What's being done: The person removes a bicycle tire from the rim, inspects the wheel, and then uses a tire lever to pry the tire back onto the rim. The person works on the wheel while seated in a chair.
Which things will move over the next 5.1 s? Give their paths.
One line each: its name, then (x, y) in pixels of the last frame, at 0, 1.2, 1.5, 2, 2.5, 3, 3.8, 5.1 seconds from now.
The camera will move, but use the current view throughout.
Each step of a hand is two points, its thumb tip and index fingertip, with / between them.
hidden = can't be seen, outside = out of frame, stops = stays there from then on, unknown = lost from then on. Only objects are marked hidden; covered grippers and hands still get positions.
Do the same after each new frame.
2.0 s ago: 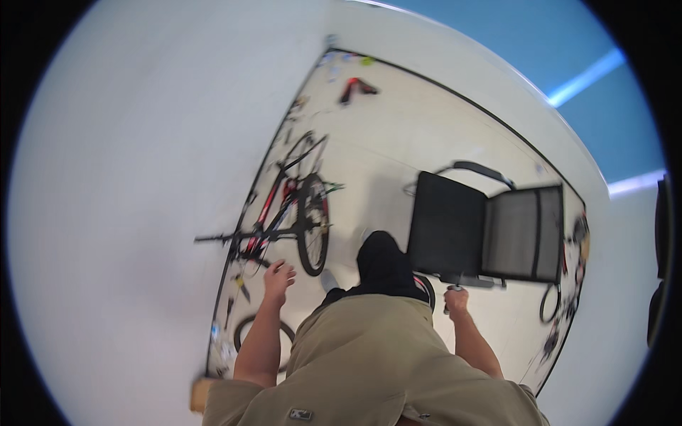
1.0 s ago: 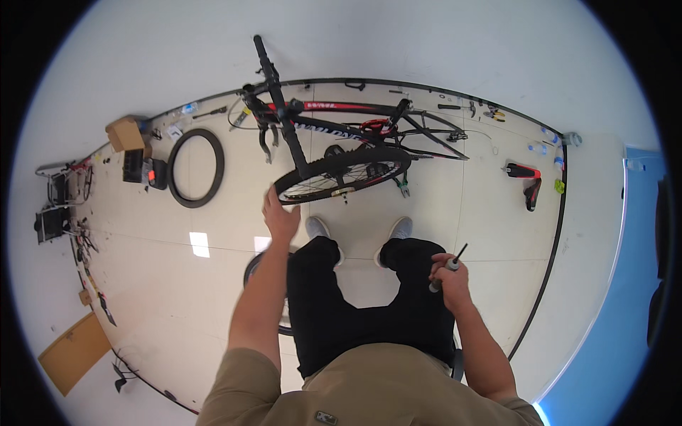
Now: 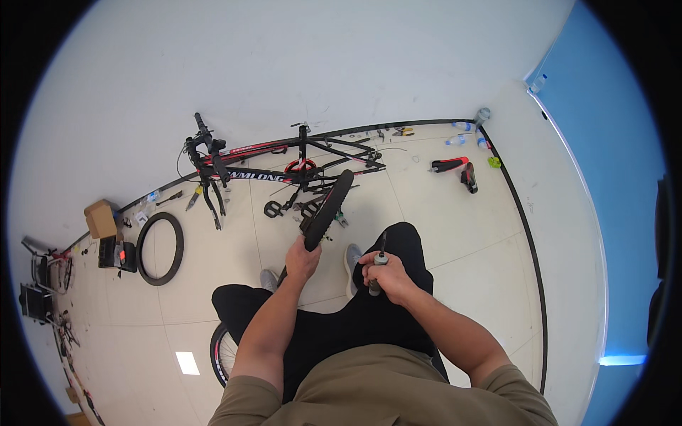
bicycle rear wheel with black knobby tire and sprockets: (325, 213) (292, 243) (293, 245) (292, 242) (292, 242) (297, 245) (296, 245) (302, 244)
gray-handled screwdriver: (379, 261) (318, 274) (312, 262) (309, 252) (317, 247) (319, 247) (329, 242) (322, 246)
left hand: (319, 246)/(307, 243) (287, 232)/(264, 234) (289, 237)/(268, 235) (280, 234)/(276, 242) (282, 229)/(283, 242) (291, 232)/(287, 241) (282, 238)/(281, 245) (296, 254)/(293, 235)
right hand: (368, 272)/(362, 263) (320, 280)/(316, 273) (306, 265)/(311, 261) (303, 250)/(308, 253) (315, 252)/(324, 251) (317, 252)/(325, 250) (328, 246)/(329, 242) (327, 256)/(325, 253)

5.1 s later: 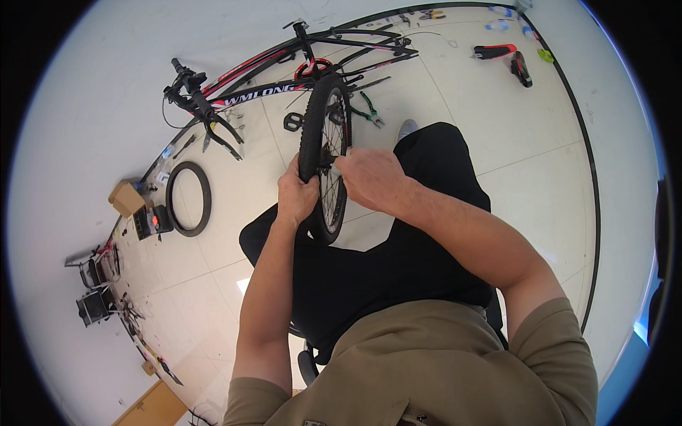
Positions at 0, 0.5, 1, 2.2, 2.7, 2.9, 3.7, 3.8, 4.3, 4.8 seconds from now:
gray-handled screwdriver: (342, 163) (339, 160) (337, 157) (327, 172) (326, 165) (327, 160) (332, 164) (332, 164) (328, 168) hidden
left hand: (315, 176)/(307, 153) (321, 169)/(313, 155) (317, 171)/(310, 155) (301, 180)/(294, 161) (293, 179)/(266, 158) (296, 170)/(271, 159) (303, 169)/(293, 162) (304, 170)/(295, 163) (310, 168)/(301, 161) (318, 166)/(307, 158)
right hand: (351, 176)/(348, 171) (323, 167)/(321, 162) (348, 164)/(349, 157) (332, 181)/(327, 171) (331, 173)/(327, 163) (335, 169)/(333, 158) (350, 172)/(341, 164) (349, 170)/(341, 163) (346, 172)/(345, 170) (328, 167)/(329, 159)

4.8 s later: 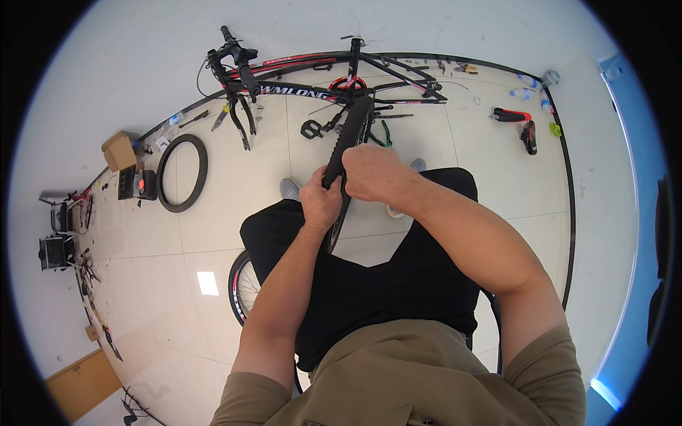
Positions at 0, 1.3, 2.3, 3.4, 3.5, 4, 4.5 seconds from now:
left hand: (339, 177)/(330, 167) (320, 179)/(312, 172) (313, 170)/(311, 169) (325, 161)/(320, 167) (327, 160)/(321, 166) (327, 158)/(319, 163) (317, 181)/(313, 184)
right hand: (357, 180)/(358, 173) (353, 194)/(345, 179) (343, 200)/(341, 198) (344, 191)/(344, 188) (342, 191)/(342, 189) (336, 192)/(336, 190) (351, 199)/(348, 189)

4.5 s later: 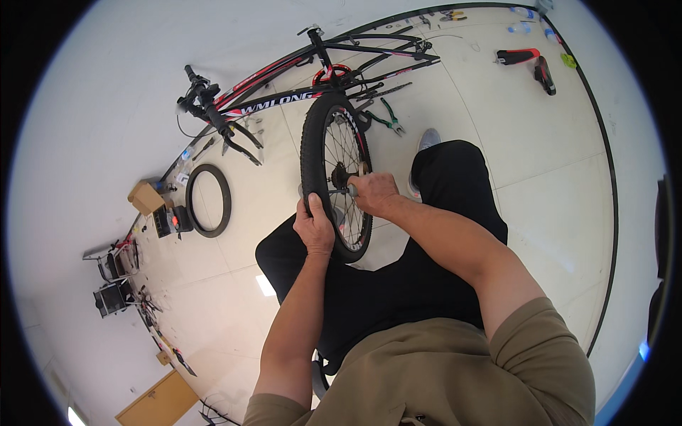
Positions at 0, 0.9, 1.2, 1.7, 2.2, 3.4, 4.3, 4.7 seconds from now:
bicycle rear wheel with black knobby tire and sprockets: (337, 177) (338, 178) (337, 178) (340, 174) (343, 171) (344, 168) (343, 164) (341, 169)
left hand: (313, 194)/(314, 194) (320, 197)/(313, 196) (315, 196)/(316, 202) (318, 186)/(325, 197) (325, 183)/(329, 191) (322, 170)/(319, 168) (325, 199)/(313, 194) (310, 170)/(311, 179)
right hand: (359, 198)/(354, 187) (344, 205)/(351, 197) (347, 199)/(351, 194) (357, 188)/(358, 186) (362, 194)/(363, 192) (349, 205)/(355, 197) (345, 192)/(351, 184) (341, 205)/(346, 199)

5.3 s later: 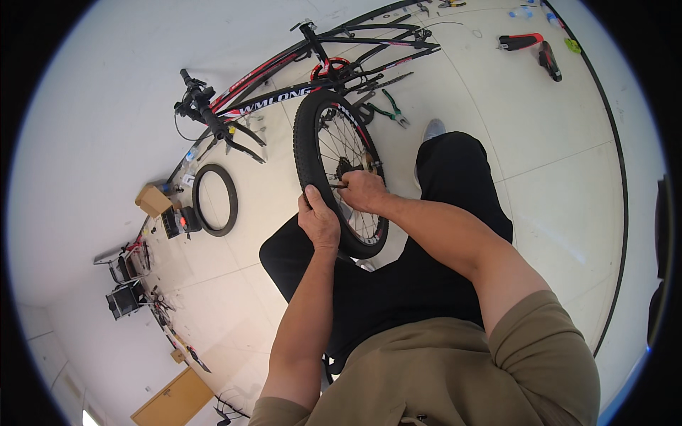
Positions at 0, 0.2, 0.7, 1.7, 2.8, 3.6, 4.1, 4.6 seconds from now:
bicycle rear wheel with black knobby tire and sprockets: (341, 173) (341, 174) (343, 177) (345, 187) (345, 175) stops
gray-handled screwdriver: (348, 185) (349, 186) (351, 184) (364, 201) (355, 204) (351, 207) (355, 202) (354, 212)
left hand: (310, 186)/(315, 189) (313, 189)/(316, 191) (322, 198)/(326, 201) (328, 177)/(320, 178) (321, 161)/(312, 174) (298, 165)/(307, 174) (304, 164)/(308, 171) (308, 179)/(317, 183)
right hand: (340, 190)/(344, 188) (342, 191)/(345, 188) (346, 191)/(351, 188) (356, 210)/(364, 203) (353, 209)/(355, 205) (347, 209)/(347, 206) (352, 204)/(352, 202) (354, 214)/(354, 213)

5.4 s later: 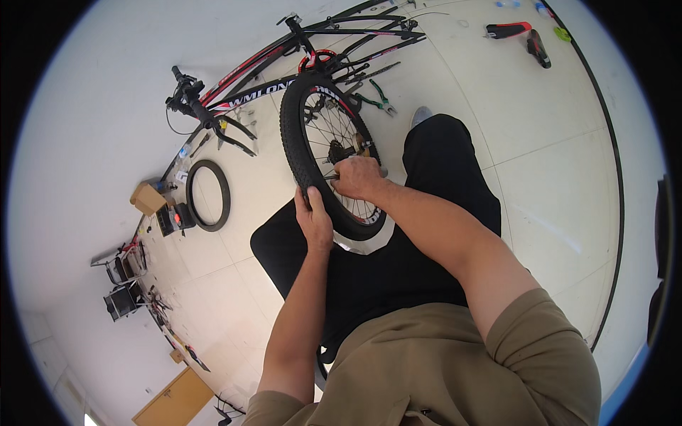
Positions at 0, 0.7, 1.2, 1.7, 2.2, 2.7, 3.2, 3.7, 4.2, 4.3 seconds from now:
bicycle rear wheel with black knobby tire and sprockets: (332, 154) (330, 160) (331, 153) (329, 152) (328, 154) (324, 152) (322, 157) (321, 152) (323, 148) (322, 146)
gray-handled screwdriver: (342, 176) (338, 181) (348, 179) (351, 187) (347, 184) (351, 190) (330, 173) (320, 147) (312, 139) (311, 139)
left hand: (311, 185)/(304, 179) (309, 163)/(317, 171) (314, 149)/(318, 160) (309, 144)/(314, 155) (304, 139)/(311, 150) (294, 147)/(302, 151) (313, 182)/(313, 173) (294, 151)/(281, 147) (290, 150)/(276, 158) (288, 149)/(274, 158)
right hand: (335, 183)/(341, 177) (341, 190)/(346, 186) (353, 195)/(352, 193) (352, 199)/(351, 197) (350, 192)/(347, 181) (353, 198)/(351, 189) (331, 186)/(330, 178) (331, 154)/(321, 144) (327, 143)/(324, 140) (326, 142)/(323, 141)

